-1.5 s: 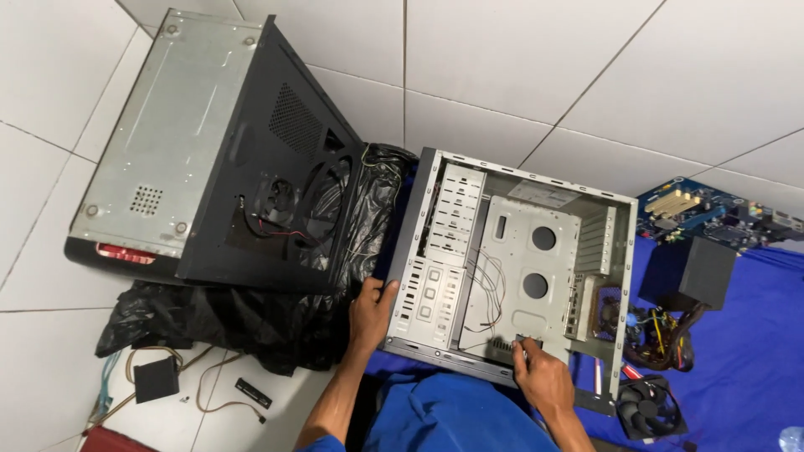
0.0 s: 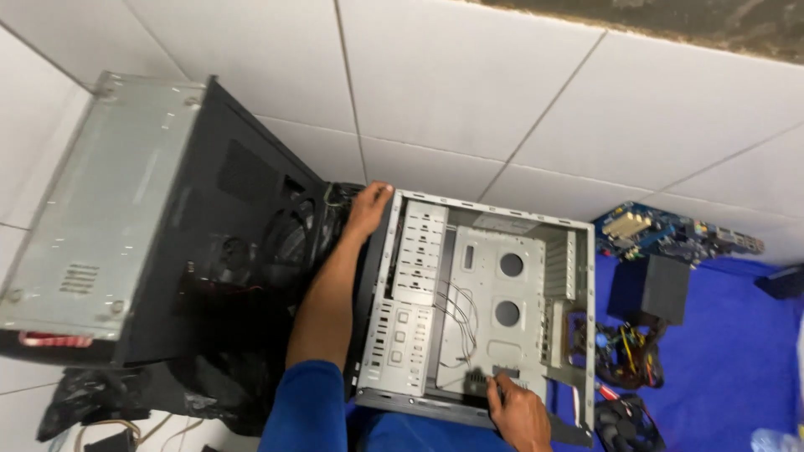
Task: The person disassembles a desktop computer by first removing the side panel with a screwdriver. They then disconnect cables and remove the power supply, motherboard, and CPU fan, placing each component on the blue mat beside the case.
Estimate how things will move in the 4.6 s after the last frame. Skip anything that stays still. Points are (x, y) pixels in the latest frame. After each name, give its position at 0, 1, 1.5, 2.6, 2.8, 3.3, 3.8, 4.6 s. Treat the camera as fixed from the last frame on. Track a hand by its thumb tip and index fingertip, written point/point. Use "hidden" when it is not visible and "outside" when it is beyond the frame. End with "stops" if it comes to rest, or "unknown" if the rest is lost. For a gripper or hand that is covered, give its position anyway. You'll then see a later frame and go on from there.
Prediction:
open grey metal computer case: (477, 314) (480, 313) (480, 313) (490, 311) (502, 313) stops
black plastic front panel with wires: (373, 282) (364, 286) (360, 276) (378, 300) (385, 302) (389, 298) (388, 309) (386, 307)
left hand: (390, 188)/(391, 190) (376, 212)/(366, 194) (366, 279)/(349, 284) (362, 307)/(373, 310) (368, 303)/(388, 312) (368, 298)/(379, 331) (377, 295)/(367, 277) (371, 291)/(375, 294)
right hand: (490, 385)/(496, 389) (494, 383)/(498, 382) (494, 383)/(501, 387) (431, 334)/(427, 332) (442, 328)/(450, 355) (444, 325)/(463, 353) stops

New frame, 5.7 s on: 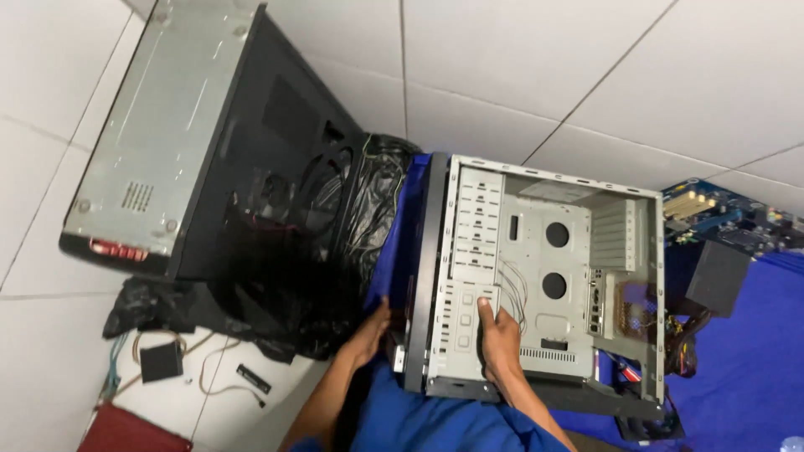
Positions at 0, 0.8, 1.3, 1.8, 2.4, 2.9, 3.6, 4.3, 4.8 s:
open grey metal computer case: (549, 286) (534, 278) (536, 282) (531, 288) (535, 285) (538, 289) (527, 281) stops
black plastic front panel with wires: (427, 270) (412, 267) stops
silver metal disk drive: (398, 358) hidden hidden hidden (378, 357) (314, 349) (740, 406) (718, 260) (715, 257)
left hand: (382, 302)/(388, 307) (396, 309)/(398, 315) (378, 318)/(380, 324) (385, 335)/(386, 321) (380, 368)/(385, 333) (294, 357)/(295, 328) (533, 350)/(521, 295) (622, 352)/(617, 322) (632, 312)/(640, 291)
right hand: (484, 301)/(502, 329) (470, 300)/(467, 316) (457, 335)/(482, 336) (455, 354)/(463, 349) (469, 352)/(465, 348) (462, 352)/(463, 331) (666, 383)/(718, 352) (682, 270)/(708, 274) (673, 275)/(730, 269)

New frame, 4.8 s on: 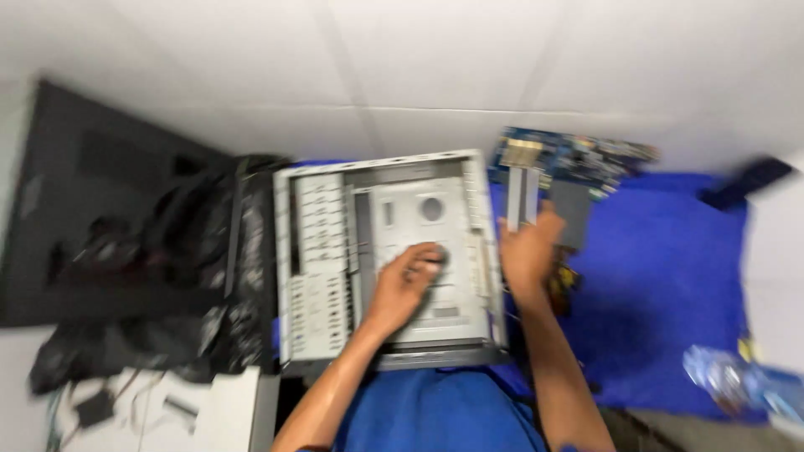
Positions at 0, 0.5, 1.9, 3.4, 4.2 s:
open grey metal computer case: (389, 264) (398, 265) (364, 252) (395, 263) (389, 270)
black plastic front panel with wires: (260, 264) (281, 269) (154, 254) (115, 157) (115, 157)
silver metal disk drive: (523, 198) (486, 207) stops
left hand: (435, 268)/(437, 247) (280, 342)/(274, 345) (154, 330)/(102, 346) (125, 153)/(98, 116) (264, 271)/(278, 252)
right hand: (503, 224)/(545, 206) (324, 330)/(349, 326) (308, 300)/(322, 321) (329, 313)/(346, 326) (336, 321)/(346, 322)

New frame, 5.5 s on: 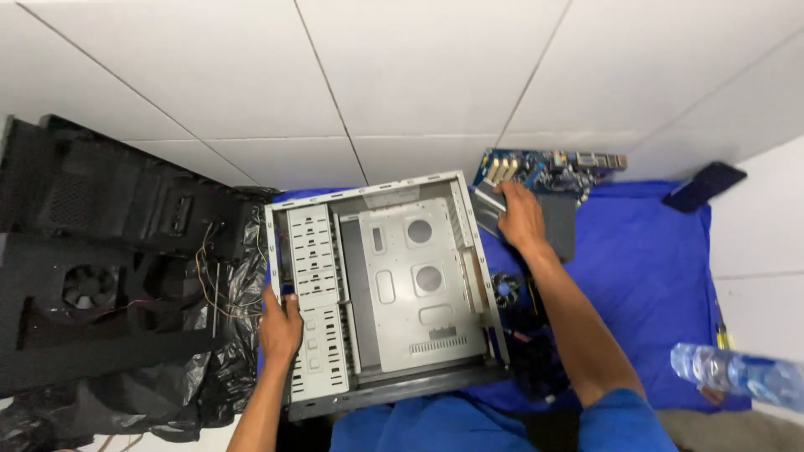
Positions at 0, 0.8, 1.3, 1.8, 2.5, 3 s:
open grey metal computer case: (383, 295) (387, 293) (371, 300) (249, 295) (207, 281) (212, 277)
left hand: (292, 297)/(278, 284) (290, 292)/(284, 287) (266, 289)/(261, 286) (156, 303)/(111, 275) (164, 278)/(114, 249) (208, 274)/(148, 238)
right hand: (504, 212)/(498, 192) (466, 259)/(480, 245) (484, 306)/(485, 296) (372, 307)/(369, 295) (331, 303)/(336, 295) (327, 300)/(338, 286)

